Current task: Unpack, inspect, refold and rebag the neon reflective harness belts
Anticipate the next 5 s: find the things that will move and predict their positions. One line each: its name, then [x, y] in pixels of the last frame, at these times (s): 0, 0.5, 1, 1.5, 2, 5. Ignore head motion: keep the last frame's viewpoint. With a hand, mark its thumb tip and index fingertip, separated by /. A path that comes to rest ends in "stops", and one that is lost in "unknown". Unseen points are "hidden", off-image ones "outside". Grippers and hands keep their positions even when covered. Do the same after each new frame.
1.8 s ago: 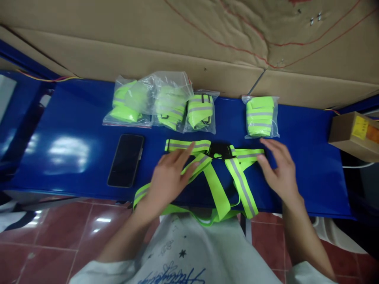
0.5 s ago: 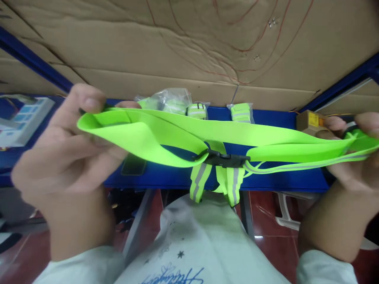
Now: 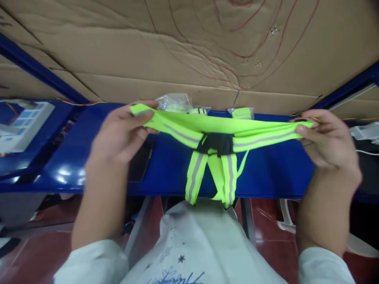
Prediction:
neon reflective harness belt: [214, 148] [212, 149] [210, 151] [210, 152] [219, 146] [248, 105]
left hand: [157, 118]/[155, 110] [182, 109]/[184, 103] [193, 128]/[205, 125] [202, 142]/[204, 136] [208, 133]/[209, 130] unknown
right hand: [294, 132]/[302, 119] [254, 119]/[249, 116] [218, 138]/[216, 134] [217, 141]/[215, 139] [236, 130]/[236, 131] [263, 62]/[258, 69]

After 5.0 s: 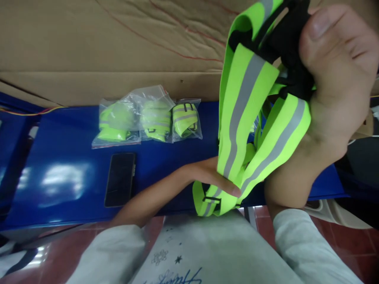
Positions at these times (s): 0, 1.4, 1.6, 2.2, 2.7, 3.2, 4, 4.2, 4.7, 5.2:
neon reflective harness belt: [258, 118] [252, 184] [243, 175] [245, 176] [268, 182] [295, 199] [257, 191] [253, 192] [260, 193] [253, 180]
right hand: [295, 23]/[280, 42] [314, 149]/[314, 150] [294, 145]/[295, 146] [296, 145]/[295, 147] [325, 156]/[315, 157] [341, 158]/[334, 158] [298, 157]/[280, 150] [283, 165]/[279, 155] [298, 160]/[307, 150] [298, 150]/[308, 146]

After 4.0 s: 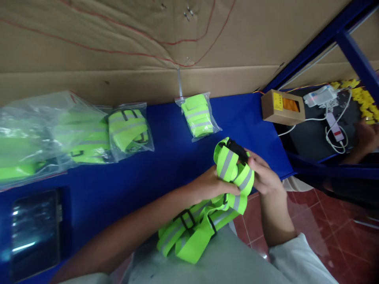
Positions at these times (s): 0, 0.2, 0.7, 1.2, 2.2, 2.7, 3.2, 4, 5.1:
neon reflective harness belt: [216, 201] [214, 202] [223, 198] [218, 183] [201, 179] [194, 185] [194, 187] [191, 188] [193, 179]
left hand: [244, 196]/[242, 183] [241, 204]/[241, 189] [244, 198]/[242, 185] [221, 162]/[213, 143] [228, 173]/[238, 155] [227, 173]/[232, 155] [226, 174]/[230, 157] [225, 172]/[225, 153] [221, 173]/[214, 152]
right hand: [248, 158]/[235, 149] [238, 166]/[236, 155] [251, 158]/[258, 146] [253, 145]/[261, 139] [260, 140]/[264, 134] [248, 154]/[242, 140] [242, 147]/[249, 139] [230, 157]/[223, 143] [219, 159]/[213, 144]

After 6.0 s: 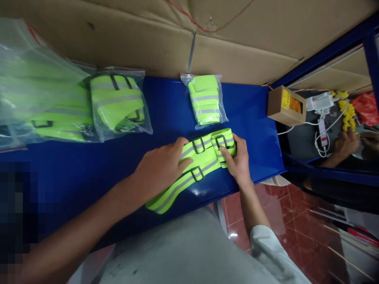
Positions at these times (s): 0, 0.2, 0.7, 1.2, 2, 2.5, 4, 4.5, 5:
neon reflective harness belt: [195, 164] [193, 165] [194, 164] [197, 164] [206, 160] stops
left hand: [189, 156]/[185, 145] [189, 160]/[184, 151] [176, 166]/[172, 143] [206, 163]/[204, 136] [204, 193]/[205, 169] [205, 204]/[209, 177] [204, 159]/[207, 151] [204, 156]/[206, 154] [205, 158]/[206, 156]
right hand: [221, 148]/[230, 133] [221, 148]/[230, 133] [220, 148]/[229, 133] [221, 147]/[229, 133] [208, 164]/[201, 151] [205, 157]/[217, 137] [216, 179]/[204, 178] [211, 165]/[213, 151] [216, 171]/[207, 168]

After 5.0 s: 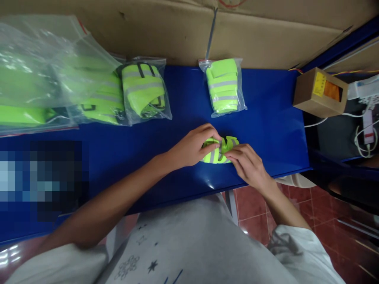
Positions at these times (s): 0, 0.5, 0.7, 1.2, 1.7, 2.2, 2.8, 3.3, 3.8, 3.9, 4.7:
neon reflective harness belt: [219, 150] [222, 150] [220, 155] [212, 162] [208, 165] [210, 169] [212, 118] [211, 137] [206, 144] [202, 141] [184, 139]
clear zip bag: [53, 59] [53, 59] [53, 59] [53, 59] [53, 59] [53, 59] [107, 91] [165, 132] [159, 139] [166, 139] [181, 138]
left hand: [220, 144]/[221, 143] [222, 146]/[225, 137] [225, 154]/[230, 141] [215, 158]/[220, 150] [216, 154]/[225, 141] [227, 188]/[233, 152] [101, 107]/[67, 53] [174, 151]/[176, 121] [198, 159]/[203, 125] [203, 157]/[209, 122] [222, 145]/[216, 113]
right hand: [230, 159]/[222, 156] [226, 149]/[224, 135] [223, 155]/[222, 142] [208, 168]/[210, 146] [200, 160]/[203, 149] [198, 165]/[192, 156] [210, 104]/[212, 107] [197, 132]/[205, 130] [198, 137]/[200, 136] [205, 127]/[205, 124] [227, 106]/[204, 107]

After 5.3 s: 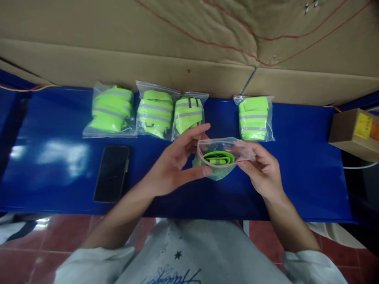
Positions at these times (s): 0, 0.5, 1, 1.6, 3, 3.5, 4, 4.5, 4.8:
neon reflective harness belt: [218, 162] [215, 165] [215, 162] [218, 167] [215, 178] [213, 181] [210, 173] [210, 169] [215, 171]
clear zip bag: [219, 156] [217, 160] [218, 158] [219, 163] [215, 175] [210, 180] [208, 172] [212, 168] [217, 170]
left hand: [214, 171]/[213, 134] [203, 149]/[202, 145] [201, 151]/[198, 148] [211, 162]/[210, 151] [217, 176]/[220, 171] [213, 179]/[216, 179] [187, 173]/[197, 171] [190, 166]/[192, 167] [211, 168]/[211, 161]
right hand: [236, 163]/[236, 143] [244, 158]/[248, 154] [243, 159]/[247, 153] [238, 163]/[243, 162] [224, 172]/[222, 174] [224, 181]/[216, 179] [246, 177]/[236, 174] [240, 172]/[239, 168] [238, 171]/[241, 172]

